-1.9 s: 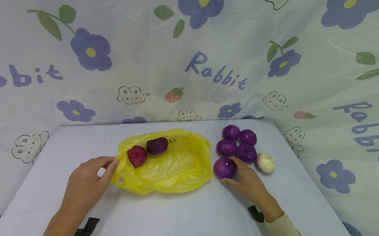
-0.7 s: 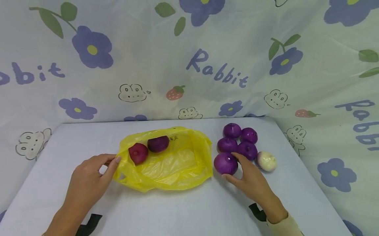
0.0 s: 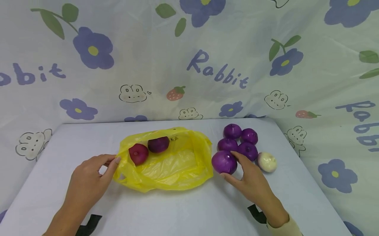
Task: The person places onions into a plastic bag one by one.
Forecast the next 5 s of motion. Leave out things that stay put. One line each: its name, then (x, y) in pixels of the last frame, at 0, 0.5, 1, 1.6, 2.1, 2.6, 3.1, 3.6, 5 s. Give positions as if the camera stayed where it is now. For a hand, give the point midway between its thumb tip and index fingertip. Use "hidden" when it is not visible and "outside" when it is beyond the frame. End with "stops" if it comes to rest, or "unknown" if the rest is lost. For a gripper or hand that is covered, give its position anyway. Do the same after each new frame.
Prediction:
purple onion: (224, 163) (221, 165) (216, 167) (207, 168) (199, 166) (187, 164) (184, 159) (181, 156) (178, 145)
right hand: (220, 164) (217, 166) (211, 169) (202, 171) (194, 167) (182, 166) (178, 161) (176, 157) (172, 145)

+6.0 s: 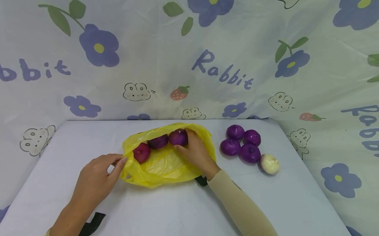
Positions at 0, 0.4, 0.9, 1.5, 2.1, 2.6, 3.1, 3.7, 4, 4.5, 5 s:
right hand: (173, 137) (173, 135) (172, 134) (173, 135) (174, 134) (174, 136) (173, 142) (173, 149) (175, 153) (180, 160) (191, 168)

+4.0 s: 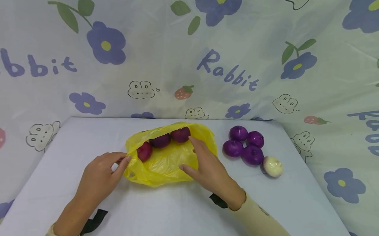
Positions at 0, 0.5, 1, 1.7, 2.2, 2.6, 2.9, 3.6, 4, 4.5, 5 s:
right hand: (178, 153) (184, 160) (194, 168) (214, 165) (221, 158) (225, 153) (227, 152) (227, 148) (227, 146) (226, 147) (225, 147)

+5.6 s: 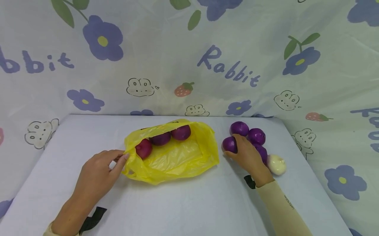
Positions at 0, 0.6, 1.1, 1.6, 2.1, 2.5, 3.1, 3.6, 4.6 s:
purple onion: (231, 145) (229, 147) (229, 147) (229, 147) (228, 147) (227, 148) (224, 150) (215, 152) (190, 158)
right hand: (223, 144) (223, 145) (222, 145) (222, 147) (221, 148) (221, 148) (217, 150) (207, 154) (181, 160)

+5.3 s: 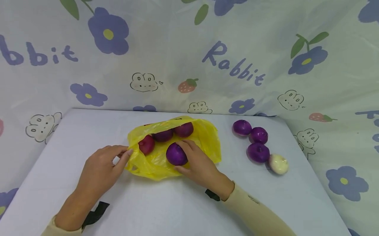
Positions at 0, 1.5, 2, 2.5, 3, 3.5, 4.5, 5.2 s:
purple onion: (177, 154) (157, 160) stops
right hand: (168, 156) (149, 162) (148, 162) (147, 162) (147, 162) (148, 162) (160, 161) (182, 163)

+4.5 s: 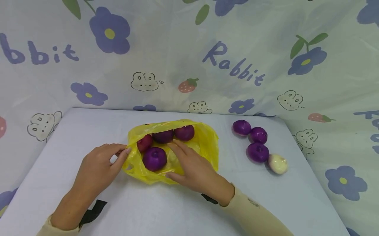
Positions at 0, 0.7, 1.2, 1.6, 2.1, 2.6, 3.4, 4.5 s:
right hand: (160, 160) (182, 162) (196, 165) (207, 166) (221, 162) (233, 155) (249, 152) (254, 152)

